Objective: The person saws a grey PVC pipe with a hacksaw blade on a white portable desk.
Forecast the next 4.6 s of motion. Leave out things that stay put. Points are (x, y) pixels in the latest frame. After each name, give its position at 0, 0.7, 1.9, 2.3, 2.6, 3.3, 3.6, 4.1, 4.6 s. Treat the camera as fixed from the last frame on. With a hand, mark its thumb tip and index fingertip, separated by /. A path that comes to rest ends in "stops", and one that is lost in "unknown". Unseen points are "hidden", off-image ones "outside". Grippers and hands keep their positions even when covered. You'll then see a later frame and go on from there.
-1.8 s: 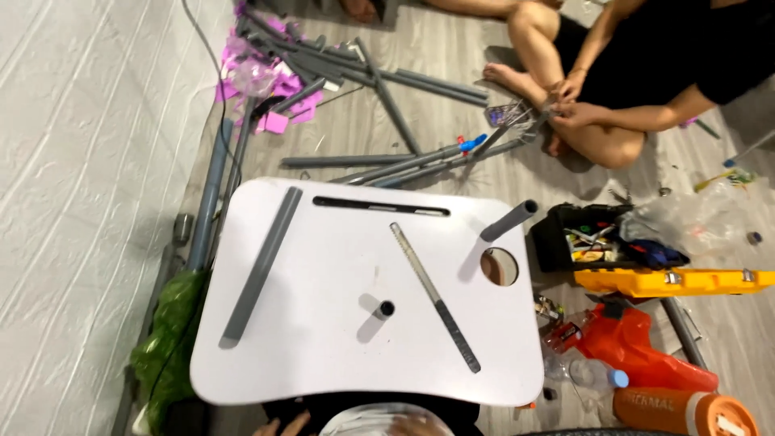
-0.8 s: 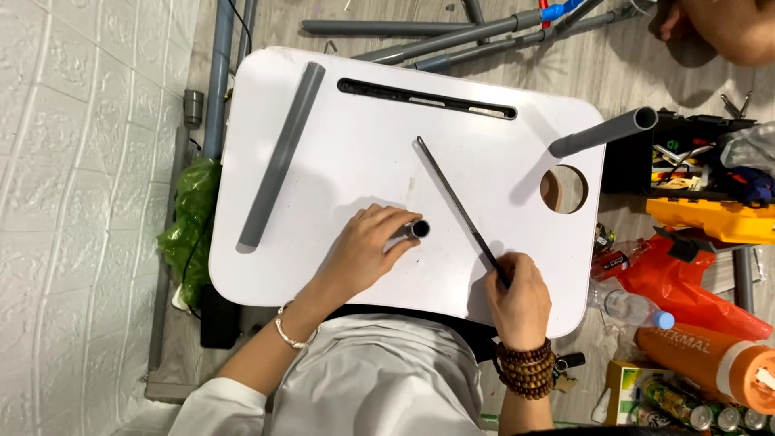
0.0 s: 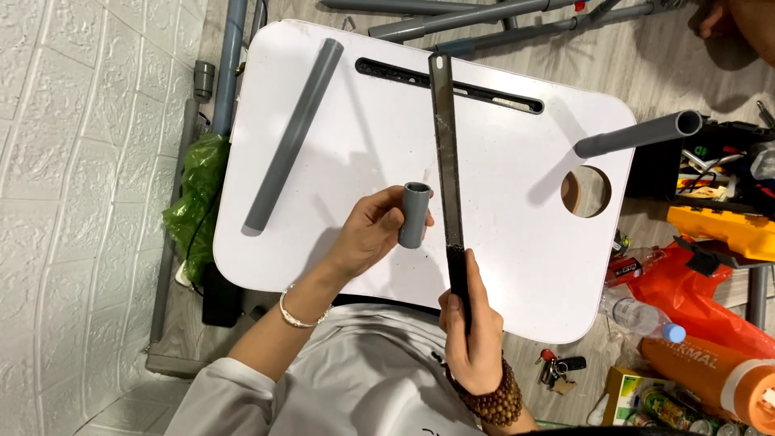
hacksaw blade with black handle: (452, 206) (464, 204) (418, 212) (392, 196) (392, 194) (416, 200) (425, 204) (423, 205) (413, 194)
left hand: (397, 214)/(428, 200) (405, 221)/(429, 203) (400, 231)/(427, 204) (390, 218)/(422, 198) (389, 218)/(419, 198) (405, 212)/(420, 191) (411, 219)/(422, 188) (413, 206)/(420, 186) (410, 198)/(420, 194)
right hand: (457, 300)/(474, 251) (463, 299)/(480, 253) (435, 311)/(452, 274) (423, 315)/(435, 270) (424, 314)/(435, 269) (432, 305)/(448, 255) (434, 300)/(452, 254) (429, 297)/(446, 248) (424, 293)/(441, 248)

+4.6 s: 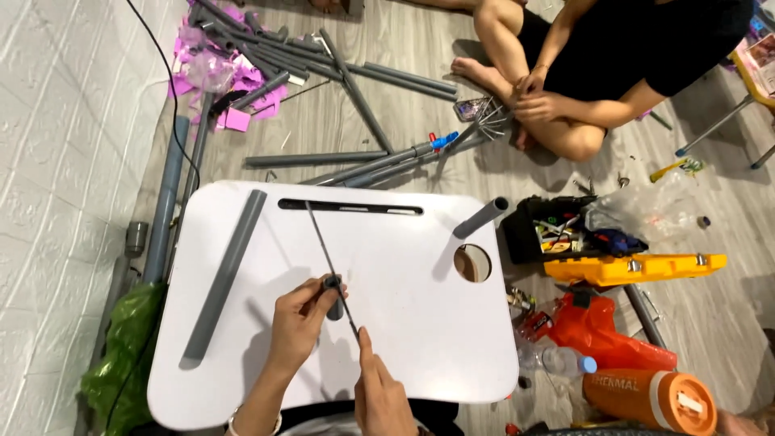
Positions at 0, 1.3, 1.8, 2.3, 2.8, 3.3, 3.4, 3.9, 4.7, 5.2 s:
hacksaw blade with black handle: (338, 288) (352, 283) (360, 284) (351, 281) (354, 279) (360, 274) (363, 273) (343, 282) (344, 275) (338, 283)
short grey PVC pipe piece: (333, 298) (340, 296) (348, 300) (344, 297) (347, 298) (353, 298) (360, 309) (343, 304) (344, 303) (334, 300)
left hand: (334, 291)/(342, 286) (340, 284)/(353, 288) (346, 287)/(360, 294) (339, 283)/(354, 283) (345, 283)/(358, 288) (352, 285)/(365, 297) (355, 290)/(364, 306) (338, 288)/(351, 291) (340, 290)/(351, 293) (332, 285)/(345, 290)
right hand: (367, 378)/(370, 329) (376, 366)/(378, 321) (382, 363)/(384, 321) (376, 363)/(378, 318) (377, 362)/(380, 316) (378, 353)/(382, 309) (377, 352)/(383, 308) (368, 362)/(373, 314) (368, 356)/(371, 308) (365, 362)/(368, 317)

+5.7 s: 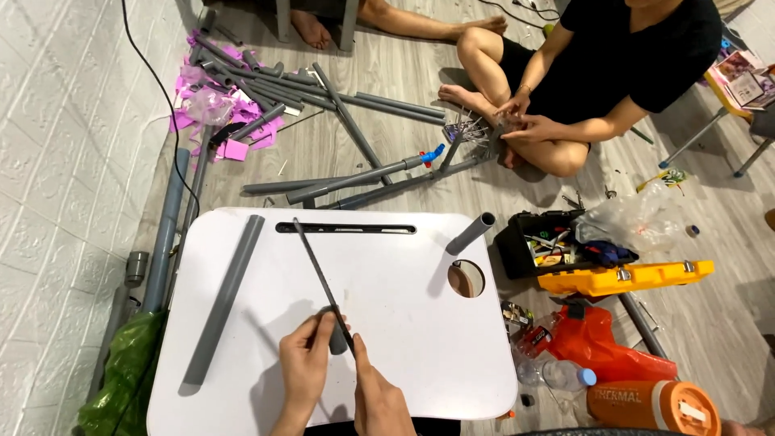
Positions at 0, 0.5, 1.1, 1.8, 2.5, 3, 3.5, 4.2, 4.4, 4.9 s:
hacksaw blade with black handle: (333, 303) (334, 307) (333, 306) (342, 303) (337, 305) (338, 314) (341, 308) (348, 303) (348, 302) (350, 322)
left hand: (330, 316)/(342, 317) (327, 316)/(338, 317) (326, 312)/(336, 316) (333, 310)/(342, 322) (325, 309)/(338, 312) (328, 310)/(341, 314) (340, 320)/(348, 325) (337, 317)/(346, 321) (337, 324)/(350, 324) (338, 331)/(338, 308)
right hand: (364, 383)/(363, 336) (361, 386)/(361, 342) (363, 389)/(362, 341) (371, 376)/(369, 337) (366, 378)/(364, 340) (367, 385)/(367, 340) (370, 386)/(371, 338) (374, 393)/(380, 347) (373, 394)/(378, 348) (376, 403)/(382, 360)

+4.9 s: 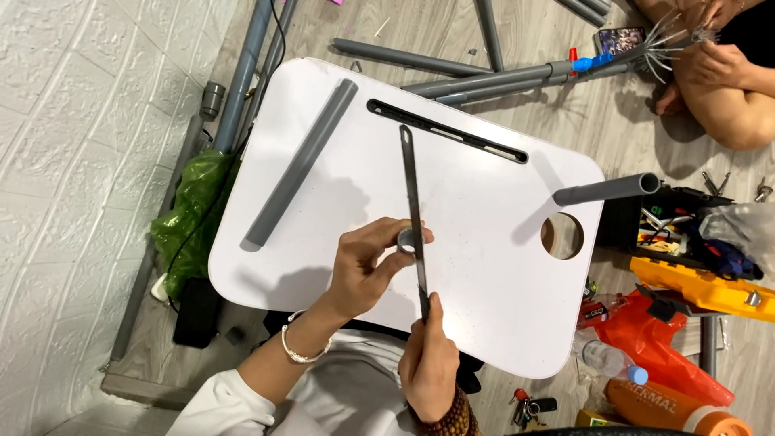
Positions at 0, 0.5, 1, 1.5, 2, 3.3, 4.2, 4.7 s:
hacksaw blade with black handle: (418, 242) (437, 253) (418, 232) (418, 229) (418, 234) (418, 236) (414, 210) (402, 211)
short grey PVC pipe piece: (407, 243) (413, 255) (408, 250) (405, 244) (404, 244) (401, 224) (406, 226) (400, 221)
left hand: (416, 257)/(423, 231) (424, 276)/(426, 237) (414, 251)/(418, 231) (409, 242)/(408, 238) (412, 245)/(413, 227) (407, 228)/(409, 206) (405, 220)/(421, 205) (393, 212)/(415, 197)
right hand: (419, 328)/(442, 295) (429, 326)/(446, 294) (418, 317)/(438, 276) (415, 318)/(435, 272) (416, 315)/(435, 269) (423, 325)/(442, 274) (412, 305)/(443, 260) (410, 309)/(429, 266)

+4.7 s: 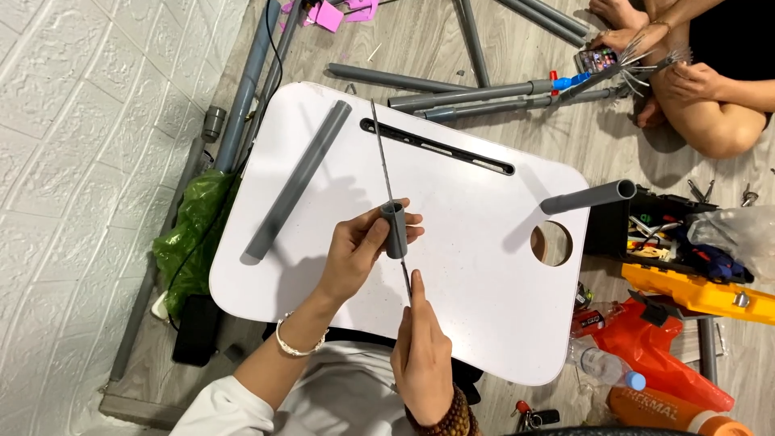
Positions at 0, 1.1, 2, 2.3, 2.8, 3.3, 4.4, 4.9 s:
hacksaw blade with black handle: (395, 220) (392, 222) (428, 230) (434, 224) (421, 213) (407, 241) (416, 246) (426, 242)
short grey PVC pipe piece: (394, 230) (390, 232) (397, 239) (406, 250) (395, 244) (383, 237) (395, 251) (402, 265)
left hand: (386, 221)/(407, 207) (380, 224)/(401, 210) (407, 250)/(414, 225) (415, 257)/(418, 233) (398, 244)/(401, 239) (387, 239)/(393, 239) (400, 252)/(404, 251) (403, 268)/(408, 265)
right hand: (406, 314)/(422, 271) (406, 319)/(420, 273) (431, 311)/(439, 277) (431, 305)/(438, 274) (411, 287)/(398, 290) (406, 304)/(395, 315) (413, 319)/(406, 329) (415, 317)/(407, 329)

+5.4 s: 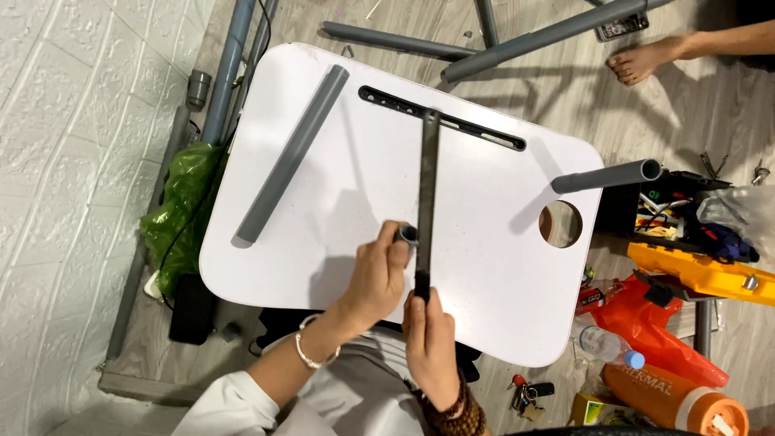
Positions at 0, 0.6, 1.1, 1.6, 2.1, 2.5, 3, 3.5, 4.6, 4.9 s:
hacksaw blade with black handle: (425, 222) (418, 235) (424, 214) (416, 218) (406, 227) (415, 216) (427, 225) (417, 234) (413, 226) (422, 233)
short grey PVC pipe piece: (403, 239) (394, 225) (400, 239) (393, 236) (382, 215) (394, 234) (403, 241) (395, 222) (390, 219) (401, 222)
left hand: (398, 236)/(406, 238) (387, 231)/(399, 230) (402, 242)/(406, 230) (391, 230)/(397, 226) (388, 220)/(391, 220) (396, 240)/(403, 233) (403, 245)/(404, 239) (402, 231)/(411, 229) (403, 230)/(412, 229) (409, 234)/(417, 229)

